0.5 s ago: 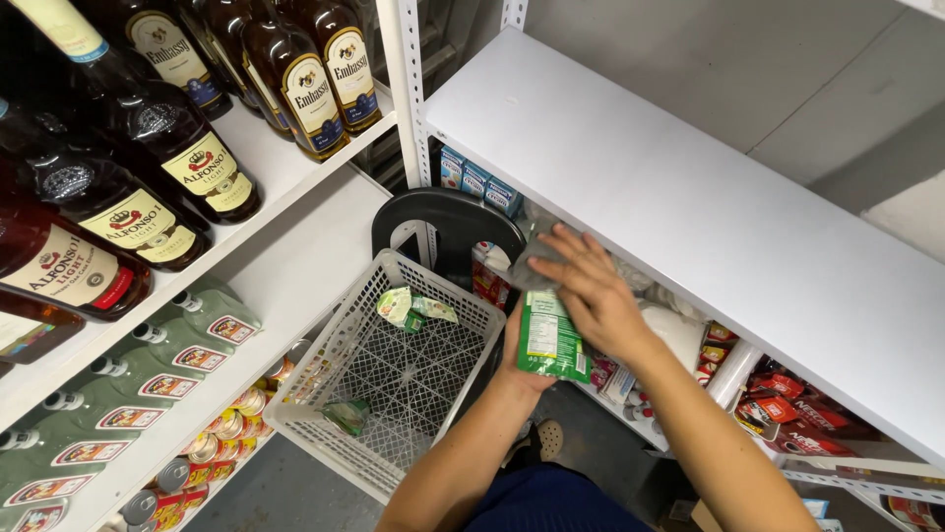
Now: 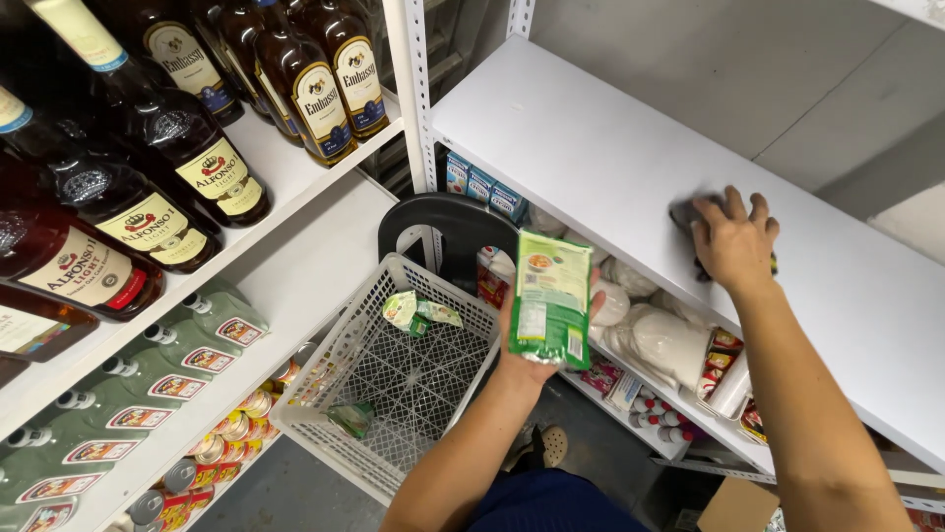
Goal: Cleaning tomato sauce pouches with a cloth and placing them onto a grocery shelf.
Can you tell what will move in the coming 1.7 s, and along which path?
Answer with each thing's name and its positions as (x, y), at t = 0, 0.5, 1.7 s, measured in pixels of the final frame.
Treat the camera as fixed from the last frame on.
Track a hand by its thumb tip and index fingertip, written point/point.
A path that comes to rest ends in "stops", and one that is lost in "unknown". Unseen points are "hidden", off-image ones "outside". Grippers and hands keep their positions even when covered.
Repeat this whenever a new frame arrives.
green tomato sauce pouch: (551, 299) (536, 280) (541, 257)
gray and yellow cleaning cloth: (716, 233) (741, 245) (741, 245)
left hand: (515, 271)/(564, 253) (497, 264)/(543, 247) (522, 251)/(549, 236)
right hand: (695, 224)/(689, 199) (544, 324)/(559, 297) (570, 298)/(588, 291)

